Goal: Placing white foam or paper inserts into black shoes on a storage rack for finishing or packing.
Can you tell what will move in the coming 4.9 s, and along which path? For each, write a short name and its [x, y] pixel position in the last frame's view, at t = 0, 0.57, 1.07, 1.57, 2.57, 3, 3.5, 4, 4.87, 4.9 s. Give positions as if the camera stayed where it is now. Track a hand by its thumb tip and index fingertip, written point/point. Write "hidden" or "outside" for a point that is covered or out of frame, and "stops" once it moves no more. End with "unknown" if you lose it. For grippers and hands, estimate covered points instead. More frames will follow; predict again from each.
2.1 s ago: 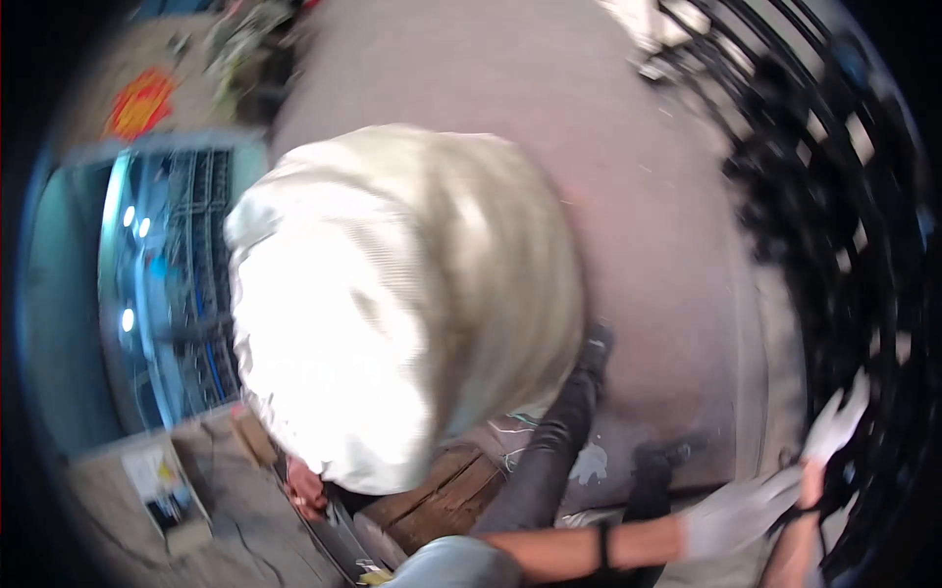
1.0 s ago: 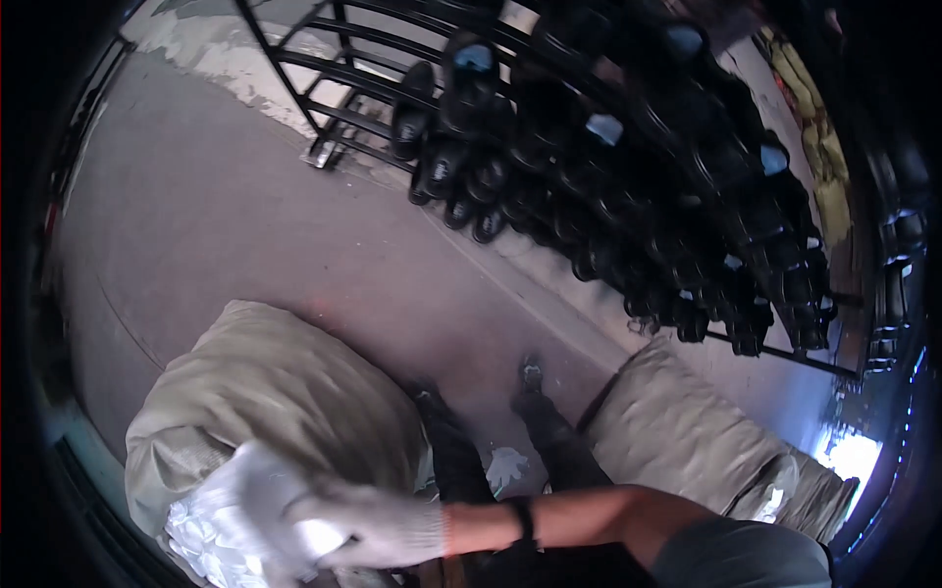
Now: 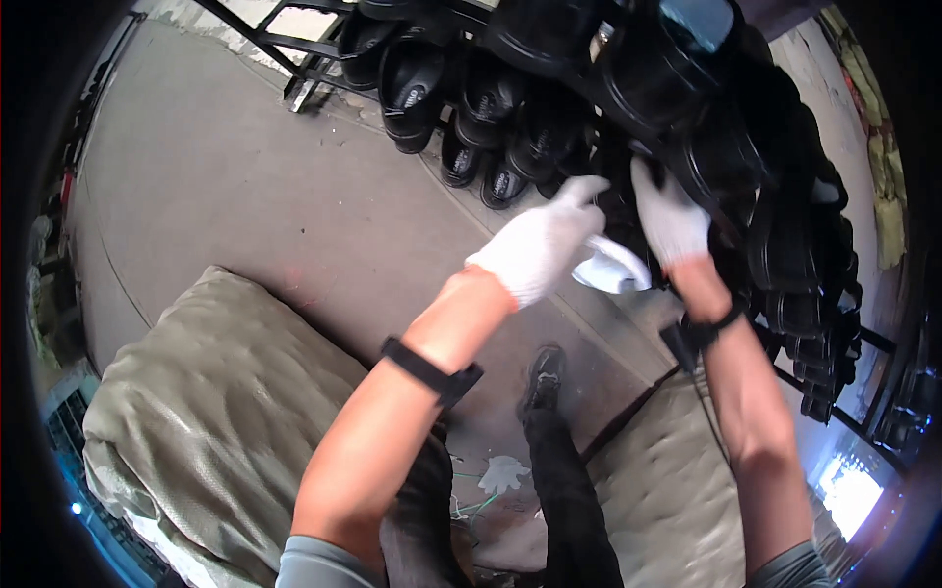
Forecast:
white foam shoe insert: hidden hidden hidden hidden [371, 20] outside stops
white foam shoe insert: hidden hidden hidden hidden [406, 127] [383, 168] [467, 134] hidden hidden hidden
left hand: [589, 245]/[595, 231] [499, 129]/[499, 121] [261, 547]/[241, 515] [241, 503]/[232, 506] [367, 103]/[369, 99] [355, 153]/[359, 150] [437, 139]/[437, 125] [451, 135]/[451, 125] [465, 179]/[458, 154] [445, 193]/[439, 167]
right hand: [652, 171]/[665, 157] [487, 76]/[494, 62] [298, 304]/[279, 262] [199, 522]/[191, 517] [392, 15]/[398, 17] [387, 112]/[380, 72] [472, 119]/[482, 107] [449, 105]/[441, 87] [469, 154]/[469, 136] [439, 156]/[431, 136]

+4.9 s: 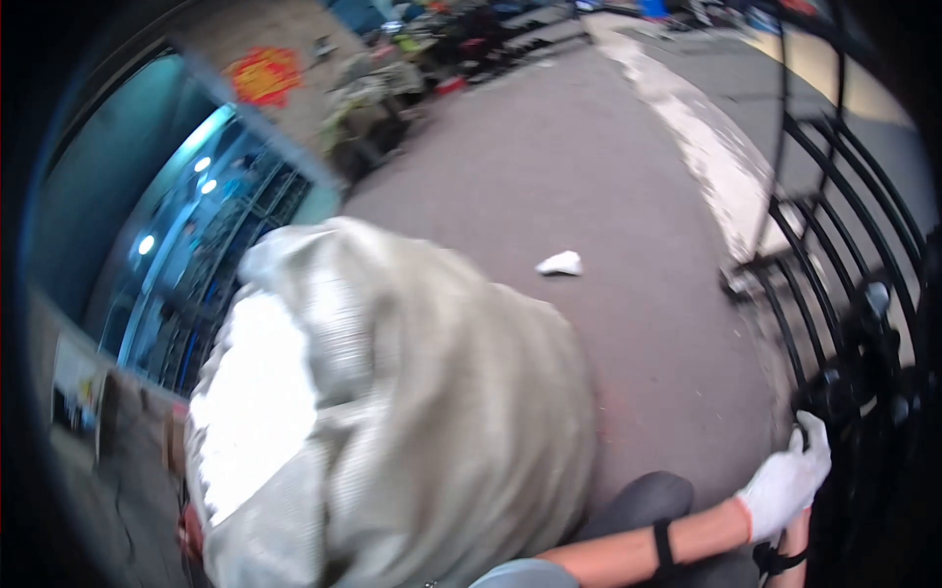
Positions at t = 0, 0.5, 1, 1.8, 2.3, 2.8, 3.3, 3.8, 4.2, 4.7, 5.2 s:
white foam shoe insert: hidden hidden hidden outside [840, 519] [834, 446] hidden hidden hidden hidden hidden
white foam shoe insert: hidden hidden hidden outside [797, 529] [796, 505] [789, 527] hidden hidden hidden hidden
left hand: [811, 472]/[819, 450] [290, 479]/[256, 426] [286, 447]/[281, 431] [745, 579]/[761, 585] [803, 501]/[807, 499] [799, 476]/[805, 469] [789, 500]/[797, 502] [812, 534]/[809, 531] outside [311, 541]/[303, 537] [295, 535]/[283, 479]
right hand: [808, 436]/[816, 417] [314, 382]/[306, 342] [362, 408]/[354, 389] [792, 577]/[786, 558] [843, 539]/[846, 531] [839, 452]/[839, 445] [811, 521]/[839, 501] [841, 536]/[848, 520] [834, 532]/[844, 529] [354, 579]/[285, 512] [312, 492]/[278, 425]

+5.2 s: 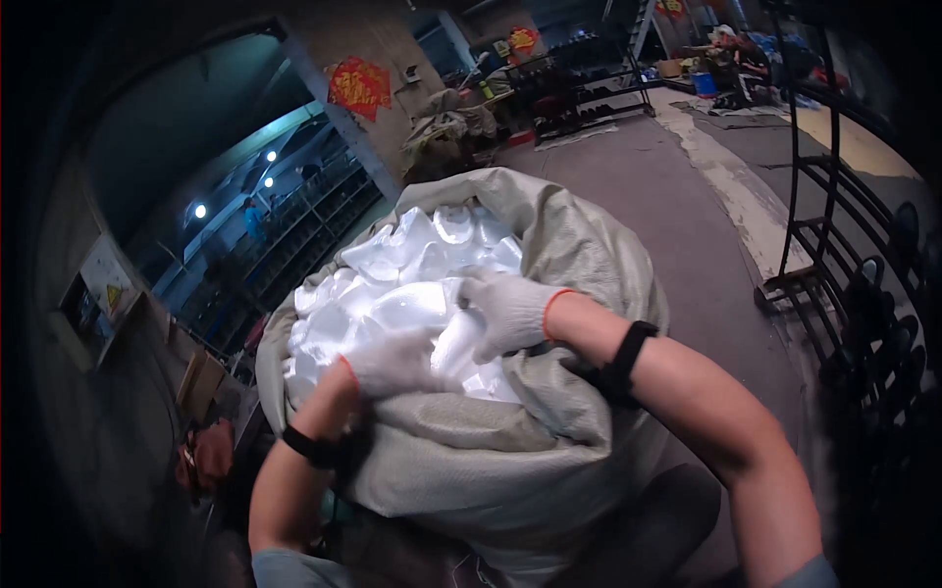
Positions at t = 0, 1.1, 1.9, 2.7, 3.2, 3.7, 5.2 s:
white foam shoe insert: [459, 341] [854, 528] hidden hidden hidden hidden hidden
left hand: [460, 389]/[451, 343] [822, 553]/[825, 553] [840, 559]/[841, 562] unknown
right hand: [482, 358]/[459, 298] [814, 568]/[845, 540] unknown

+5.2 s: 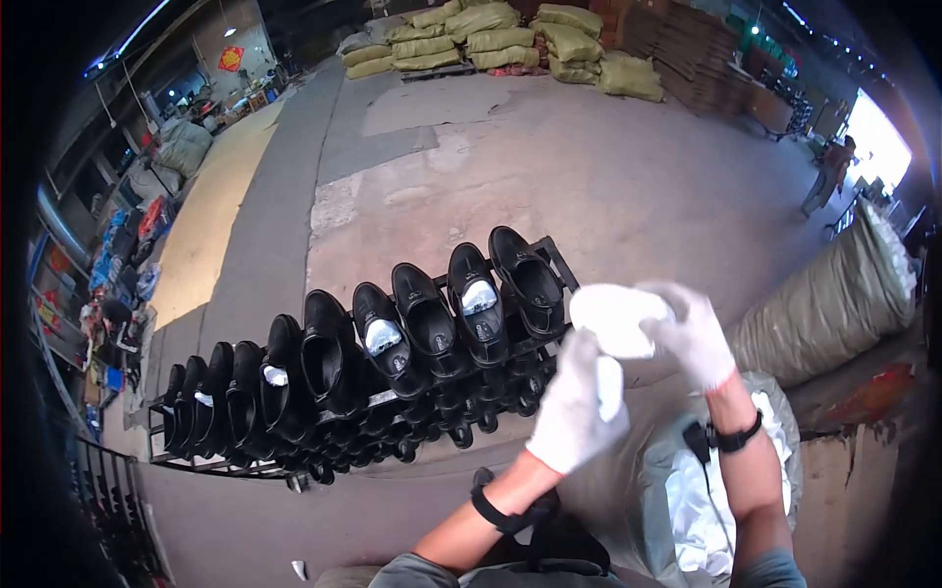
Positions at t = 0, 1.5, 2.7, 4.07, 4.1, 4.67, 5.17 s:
white foam shoe insert: [618, 318] [531, 272] stops
white foam shoe insert: [608, 387] [429, 313] stops
white foam shoe insert: hidden hidden hidden [309, 363] [309, 366] [329, 339] [329, 339]
white foam shoe insert: hidden hidden hidden [368, 409] [369, 409] [281, 431] [241, 375]
left hand: [616, 393]/[594, 330] [488, 353]/[473, 339] [707, 468]/[702, 455] [358, 408]/[349, 412] [358, 407]/[349, 411] [256, 425]/[268, 411] [273, 432]/[266, 425]
right hand: [647, 326]/[640, 293] [440, 318]/[423, 302] [741, 510]/[767, 510] [312, 367]/[309, 349] [310, 368]/[309, 353] [266, 458]/[251, 399] [245, 392]/[239, 377]

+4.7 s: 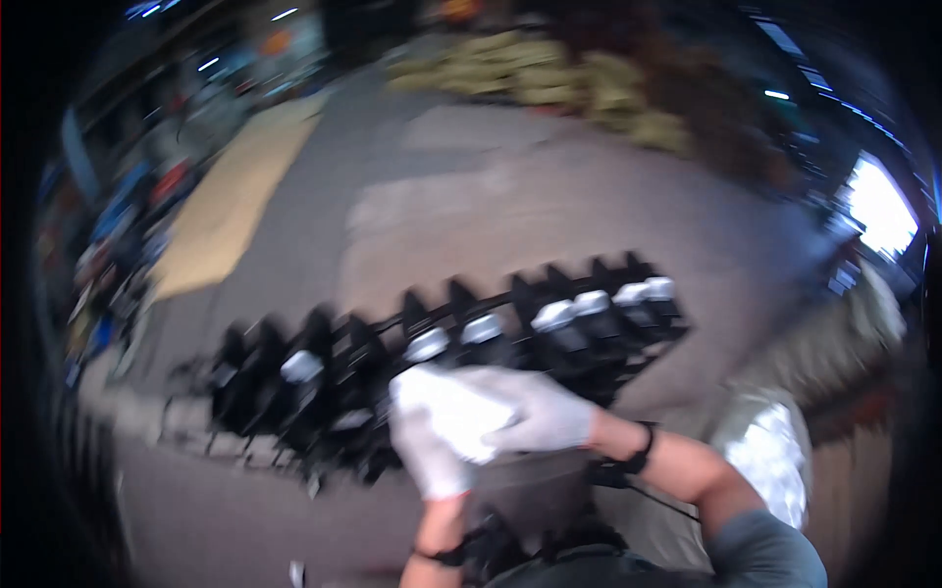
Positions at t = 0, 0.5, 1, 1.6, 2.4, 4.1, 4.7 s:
white foam shoe insert: [453, 412] [342, 356] [412, 357] stops
white foam shoe insert: hidden hidden hidden hidden hidden [286, 377] [283, 401]
white foam shoe insert: hidden hidden hidden hidden hidden [349, 469] [404, 444]
black metal shoe rack: [419, 385] [419, 385] [420, 392] [457, 368] [452, 374] stops
left hand: [412, 407]/[420, 393] [394, 423]/[382, 415] [333, 450]/[335, 443] [362, 419]/[354, 411] [638, 477]/[640, 460] [346, 490]/[332, 462] [382, 476]/[362, 457]
right hand: [473, 435]/[445, 370] [351, 377]/[340, 359] [571, 304]/[579, 277] [677, 293]/[678, 291] [766, 444]/[787, 434] [296, 389]/[289, 375] [416, 445]/[408, 430]

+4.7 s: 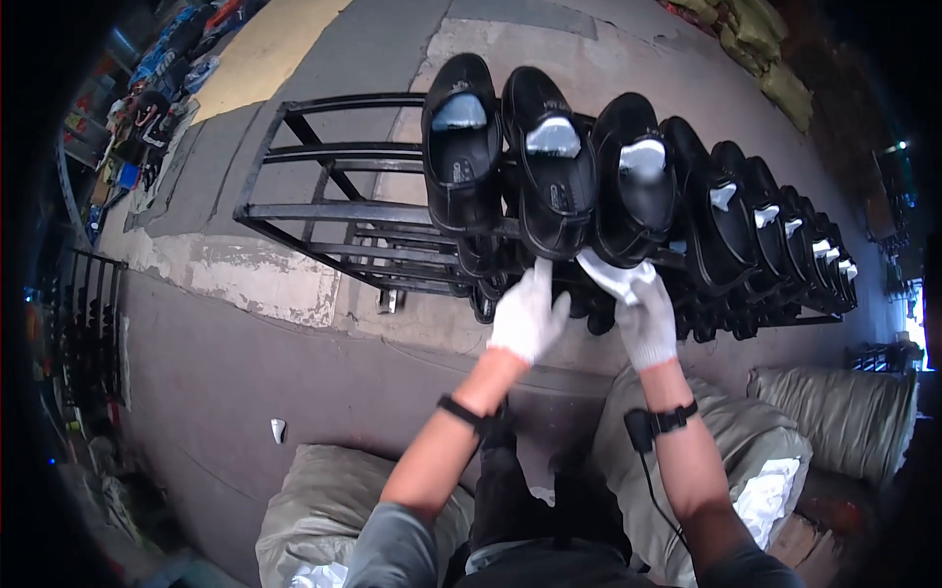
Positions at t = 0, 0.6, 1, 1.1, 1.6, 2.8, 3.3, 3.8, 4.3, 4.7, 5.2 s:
white foam shoe insert: hidden hidden hidden hidden [764, 526] [784, 298] [784, 294] [783, 291] stops
white foam shoe insert: hidden hidden hidden hidden hidden [750, 375] [790, 332] [769, 301] [746, 269] stops
left hand: [565, 299]/[554, 264] [504, 267]/[499, 239] [716, 482]/[728, 470] [737, 499]/[746, 488] [740, 511]/[748, 490] [776, 339]/[779, 316] [775, 304]/[764, 299] [747, 313]/[749, 305] [763, 483]/[777, 473] [757, 472]/[765, 461] [770, 478]/[779, 468]
right hand: [633, 286]/[625, 264] [534, 261]/[528, 249] [765, 478]/[783, 484] [769, 478]/[786, 484] [778, 528]/[782, 528] [789, 280]/[790, 274] [795, 352]/[802, 332] [763, 264]/[769, 252] [762, 483]/[771, 486] [748, 502]/[761, 496] [789, 502]/[800, 499]

